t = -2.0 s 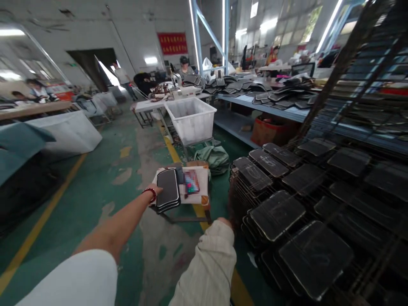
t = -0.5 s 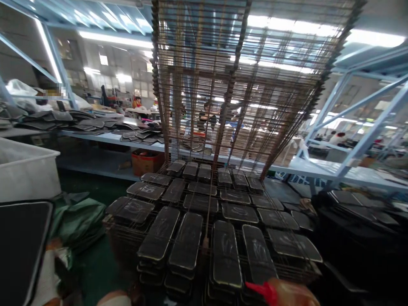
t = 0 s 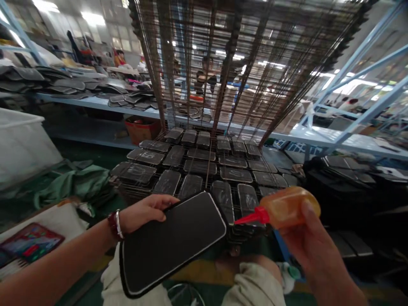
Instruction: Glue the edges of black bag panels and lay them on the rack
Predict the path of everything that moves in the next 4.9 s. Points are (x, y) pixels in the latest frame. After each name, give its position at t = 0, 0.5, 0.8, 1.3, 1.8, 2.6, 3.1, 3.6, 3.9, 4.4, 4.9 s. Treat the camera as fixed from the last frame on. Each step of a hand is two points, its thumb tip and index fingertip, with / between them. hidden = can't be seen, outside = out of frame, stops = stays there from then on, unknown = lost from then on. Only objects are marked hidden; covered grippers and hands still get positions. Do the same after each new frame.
glue bottle with red nozzle: (287, 208) (269, 205) (261, 205) (262, 210) (272, 223) (275, 220) (264, 233) (252, 251) (247, 259) (247, 256) (264, 250)
black bag panel: (172, 242) (166, 272) (161, 275) (163, 265) (165, 260) (176, 265) (179, 265) (183, 254) (186, 246) (183, 221) (189, 218)
left hand: (166, 222)/(182, 206) (164, 244)/(187, 231) (159, 246)/(183, 234) (162, 238)/(185, 229) (161, 232)/(182, 221) (168, 237)/(180, 220) (171, 236)/(179, 220) (174, 234)/(181, 219) (174, 229)/(180, 216) (171, 218)/(173, 207) (175, 223)/(175, 214)
right hand: (302, 200)/(289, 193) (276, 202)/(271, 193) (267, 202)/(264, 193) (268, 209)/(265, 195) (278, 223)/(272, 203) (281, 215)/(279, 209) (269, 229)/(267, 223) (256, 249)/(259, 238) (251, 259)/(255, 245) (252, 252)/(255, 240) (267, 250)/(272, 242)

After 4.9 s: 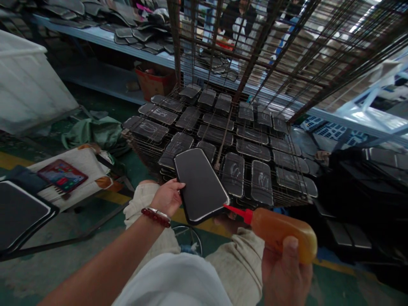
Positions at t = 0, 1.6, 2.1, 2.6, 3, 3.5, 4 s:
glue bottle with red nozzle: (282, 234) (233, 223) (231, 204) (239, 211) (238, 224) (307, 216) (305, 218)
black bag panel: (200, 184) (200, 173) (199, 186) (198, 202) (196, 217) (177, 220) (177, 224)
left hand: (186, 186)/(186, 178) (200, 183)/(197, 182) unknown
right hand: (289, 236)/(293, 228) (251, 222)/(237, 208) (244, 204)/(234, 196) (252, 208)/(240, 201) (251, 218)/(241, 212) (332, 217)/(313, 200) (319, 218)/(315, 203)

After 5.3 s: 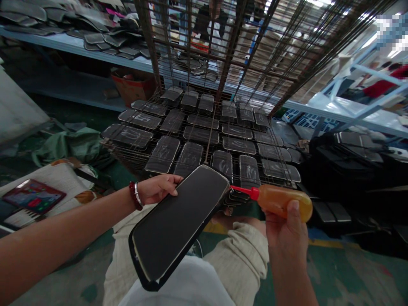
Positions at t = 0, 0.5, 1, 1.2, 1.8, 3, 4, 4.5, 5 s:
glue bottle with red nozzle: (283, 202) (269, 211) (258, 219) (255, 224) (250, 236) (243, 228) (251, 193) (253, 194) (245, 197)
black bag panel: (178, 224) (180, 222) (182, 216) (183, 213) (182, 201) hidden (188, 214) (186, 214) (197, 179)
left hand: (176, 197)/(190, 186) (176, 196)/(190, 186) (177, 194)/(189, 184) (176, 193)/(187, 183) (173, 186)/(185, 177) unknown
right hand: (294, 201)/(291, 195) (279, 210)/(278, 202) (268, 217)/(265, 211) (263, 223)/(263, 213) (260, 240)/(260, 215) (251, 227)/(254, 219) (253, 200)/(263, 180) (256, 199)/(262, 183) (257, 193)/(247, 190)

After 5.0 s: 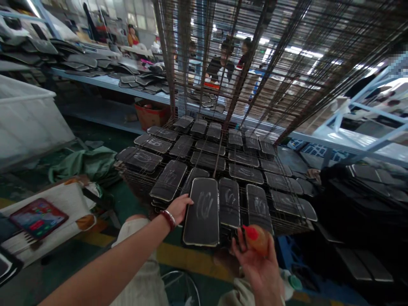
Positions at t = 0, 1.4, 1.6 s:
glue bottle with red nozzle: (256, 239) (300, 205) (275, 237)
black bag panel: (203, 212) (212, 224) (212, 225)
left hand: (194, 205)/(194, 198) (193, 243)/(196, 229) (191, 246)/(193, 232)
right hand: (270, 235)/(257, 229) (308, 209)/(315, 199) (281, 244)/(296, 228)

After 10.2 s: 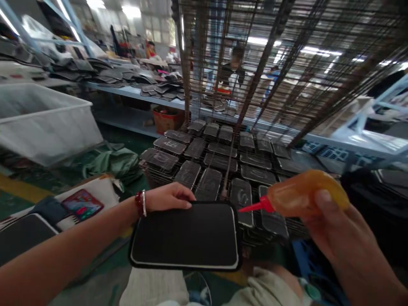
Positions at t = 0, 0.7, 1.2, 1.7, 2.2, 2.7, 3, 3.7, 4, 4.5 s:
glue bottle with red nozzle: (304, 195) (294, 201) (293, 206) (300, 219) (309, 226) (306, 226) (299, 231) (277, 246) (269, 256) (259, 269)
black bag panel: (186, 235) (188, 246) (188, 242) (187, 234) (186, 230) (196, 241) (198, 242) (200, 237) (201, 234) (200, 226)
left hand: (193, 209)/(194, 209) (202, 217)/(202, 217) (202, 215)/(204, 213) (200, 209)/(202, 207) (197, 204)/(199, 203) (199, 208)/(199, 205) (199, 210)/(197, 207) (194, 210)/(195, 207) (193, 210)/(193, 207) (191, 206)/(189, 204)
right hand: (316, 191)/(310, 185) (301, 199)/(297, 190) (300, 203)/(295, 193) (310, 220)/(303, 199) (317, 226)/(310, 206) (317, 224)/(315, 215) (308, 227)/(304, 222) (285, 244)/(287, 237) (277, 256)/(278, 242) (266, 271)/(268, 248)

